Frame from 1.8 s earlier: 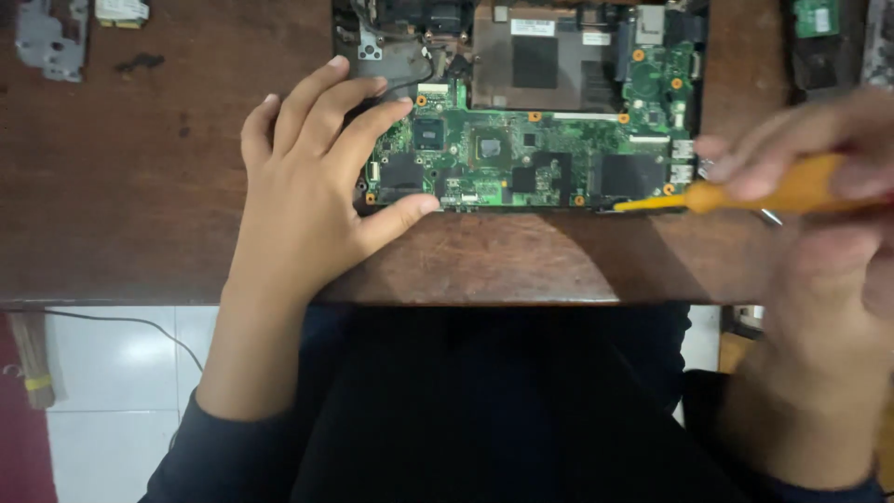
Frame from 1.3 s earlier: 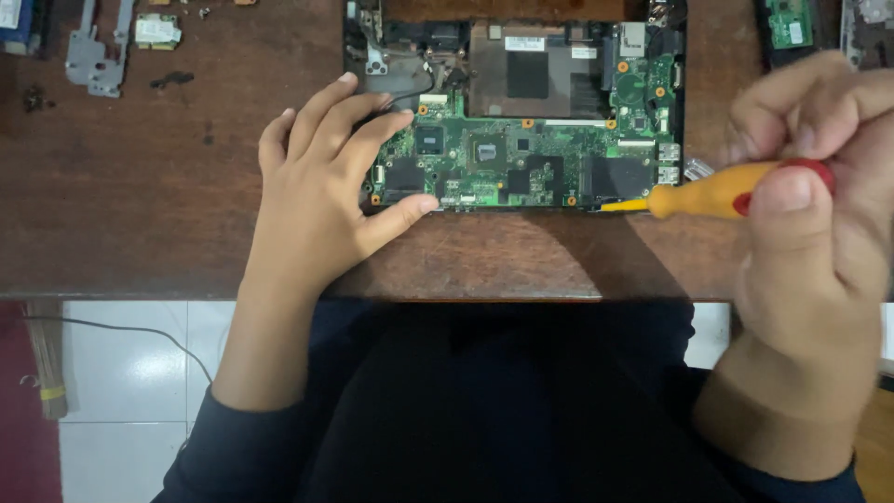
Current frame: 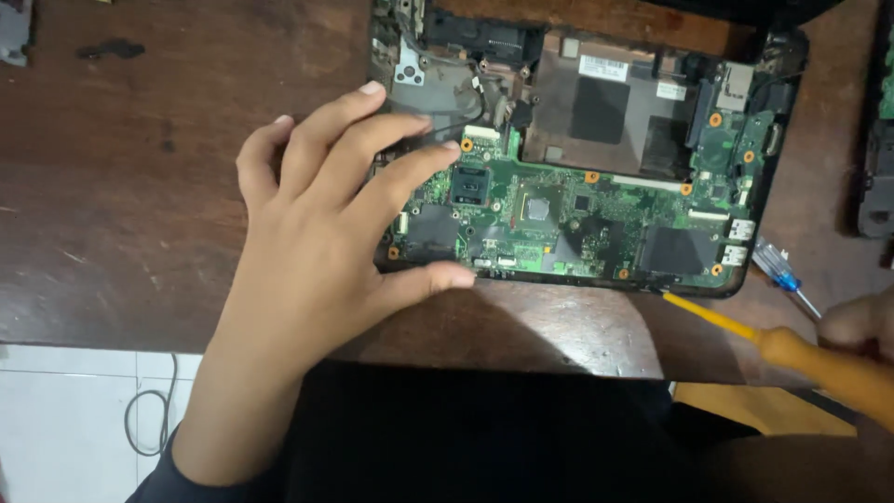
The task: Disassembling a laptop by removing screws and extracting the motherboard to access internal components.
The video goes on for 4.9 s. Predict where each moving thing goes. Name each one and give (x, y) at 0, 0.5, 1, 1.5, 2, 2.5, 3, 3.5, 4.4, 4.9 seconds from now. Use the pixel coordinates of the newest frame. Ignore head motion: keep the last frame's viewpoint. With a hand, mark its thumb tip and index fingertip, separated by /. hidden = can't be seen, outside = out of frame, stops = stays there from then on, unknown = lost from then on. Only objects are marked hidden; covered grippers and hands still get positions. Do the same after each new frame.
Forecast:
yellow screwdriver with red cap: (810, 361) (811, 345) (802, 355) outside (886, 369) (820, 341) (885, 400) (849, 361) (870, 341) (880, 364)
left hand: (481, 280)/(447, 159) (473, 299)/(462, 186) (473, 298)/(462, 186) (460, 294)/(455, 175) (457, 283)/(441, 151) (468, 283)/(449, 156) (472, 283)/(444, 148) (474, 277)/(452, 149) (610, 313)/(637, 276) (632, 283)/(644, 274)
right hand: (822, 354)/(819, 329) (879, 413)/(838, 398) (886, 364)/(850, 344) outside outside outside outside outside (876, 367)/outside (879, 389)/outside

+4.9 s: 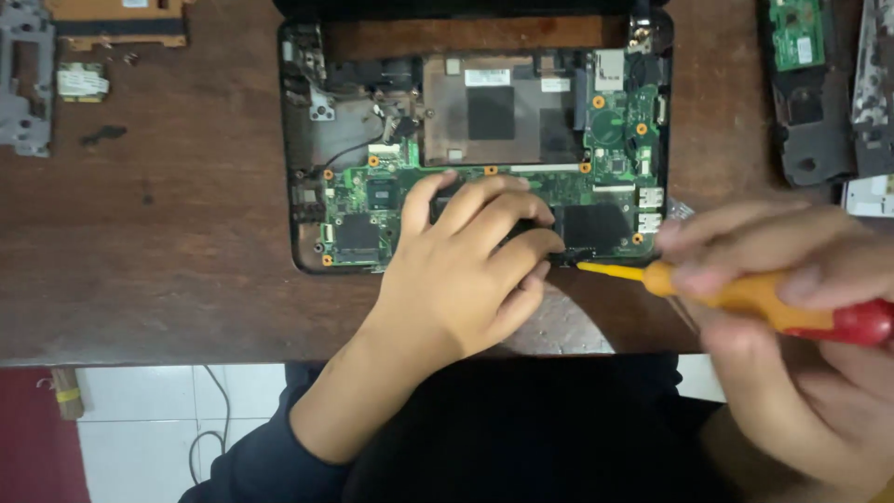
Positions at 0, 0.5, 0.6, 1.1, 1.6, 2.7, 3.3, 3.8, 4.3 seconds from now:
yellow screwdriver with red cap: (719, 289) (764, 265) (765, 265) (765, 229) (711, 234) (775, 257) (753, 241) (781, 248) (676, 248)
left hand: (539, 257)/(548, 247) (559, 264)/(559, 235) (570, 270)/(562, 231) (550, 257)/(541, 265) (67, 122)/(71, 144) (532, 280)/(521, 261) (534, 269)/(536, 277) (535, 271)/(528, 266) (533, 265)/(531, 273)
right hand: (729, 314)/(789, 290) (892, 278)/(826, 249) outside/(829, 254) (856, 253)/(804, 214) (801, 225)/(774, 212) (887, 236)/outside (860, 219)/(876, 222) (875, 245)/(884, 237) (619, 257)/(614, 224)

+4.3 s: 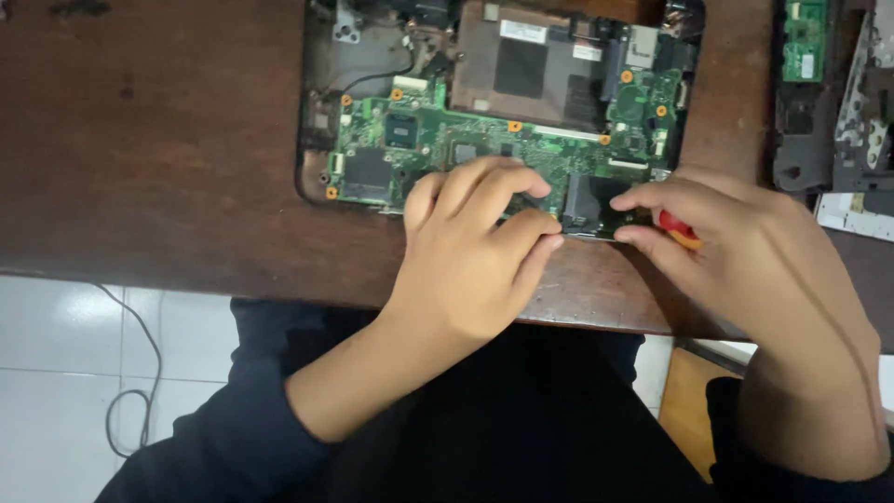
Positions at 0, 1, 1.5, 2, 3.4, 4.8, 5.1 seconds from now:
yellow screwdriver with red cap: (682, 233) (667, 238) (659, 233) (655, 246) (839, 262) (758, 155) (758, 155)
left hand: (552, 230)/(547, 239) (547, 227)/(551, 230) (551, 246)/(561, 243) (566, 230)/(557, 236) (442, 221)/(434, 51) (459, 239)/(411, 97) (457, 238)/(410, 95)
right hand: (626, 237)/(624, 205) (623, 231)/(624, 230) (620, 226)/(608, 222) (619, 233)/(612, 225) (853, 252)/outside (661, 153)/(661, 152) (663, 154)/(650, 151)

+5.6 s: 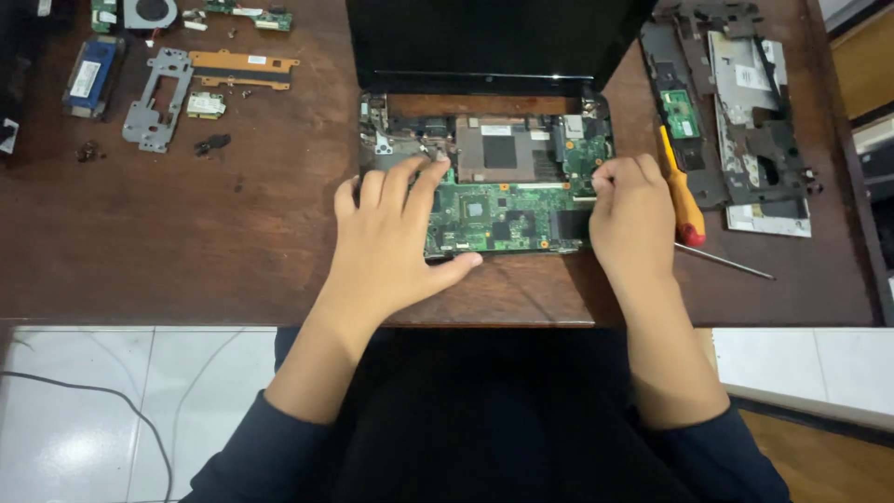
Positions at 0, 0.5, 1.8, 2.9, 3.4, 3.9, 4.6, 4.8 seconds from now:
left hand: (473, 261)/(440, 165) (477, 262)/(444, 167) (456, 163)/(447, 149) (483, 222)/(406, 184) (477, 208)/(404, 193) (466, 211)/(406, 199) (457, 211)/(407, 201) (444, 208)/(409, 195)
right hand: (609, 185)/(596, 185) (632, 144)/(619, 151) (604, 201)/(602, 192) (597, 212)/(589, 201) (592, 215)/(586, 197) (614, 216)/(600, 174) (610, 215)/(608, 167) (612, 196)/(614, 153)

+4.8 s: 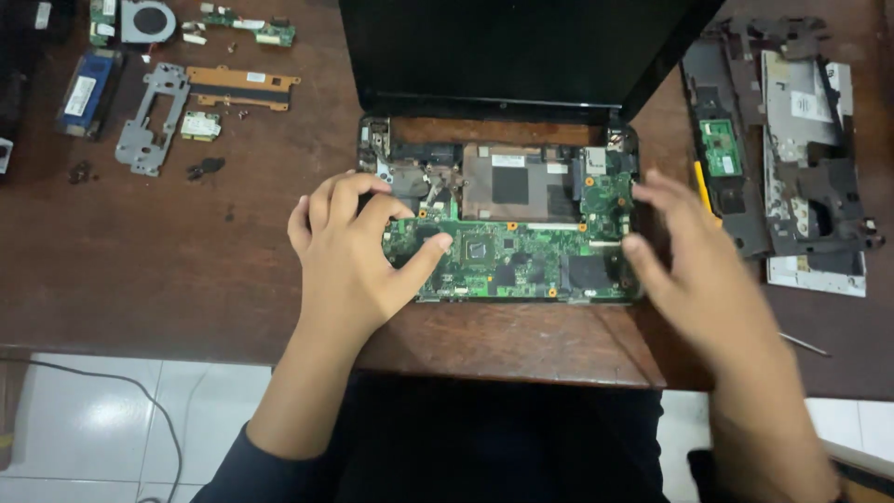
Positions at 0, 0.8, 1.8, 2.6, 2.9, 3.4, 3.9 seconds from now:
left hand: (442, 243)/(407, 227) (406, 238)/(387, 217) (402, 280)/(403, 204) (417, 287)/(392, 209) (407, 288)/(386, 214) (415, 279)/(389, 205) (413, 283)/(389, 208)
right hand: (626, 239)/(633, 190) (625, 164)/(626, 145) (627, 160)/(630, 146) (615, 166)/(620, 148) (615, 163)/(619, 145) (635, 152)/(624, 145) (641, 152)/(624, 146)

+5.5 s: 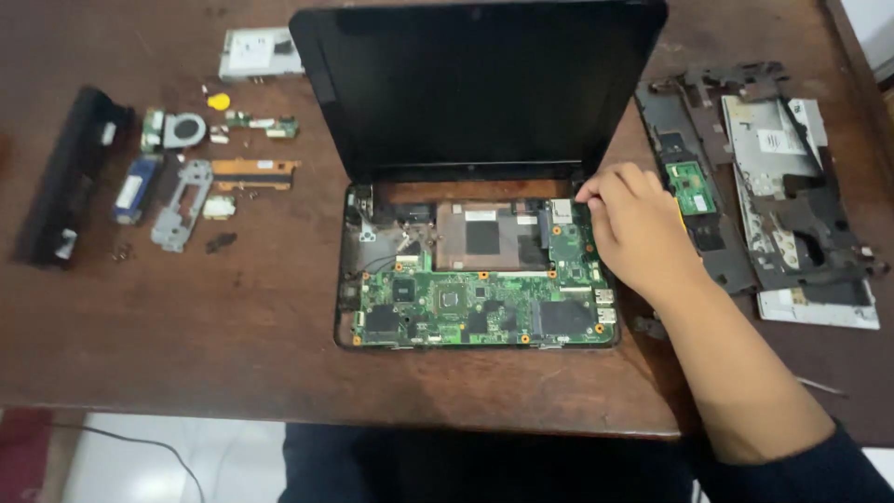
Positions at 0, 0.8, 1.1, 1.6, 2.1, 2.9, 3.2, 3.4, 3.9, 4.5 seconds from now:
green laptop motherboard: (482, 306) (475, 285) (473, 308) (477, 302) (482, 302) (464, 307) (461, 305) (465, 306) (468, 304) (459, 299)
left hand: (835, 327)/(778, 255) outside/(722, 425) unknown
right hand: (598, 201)/(584, 200) (590, 193)/(577, 190) (585, 203)/(572, 201) (594, 213)/(576, 205) (604, 212)/(580, 198) (589, 229)/(563, 201) (586, 244)/(592, 198) (591, 243)/(593, 209) (602, 240)/(607, 211) (591, 238)/(599, 220)

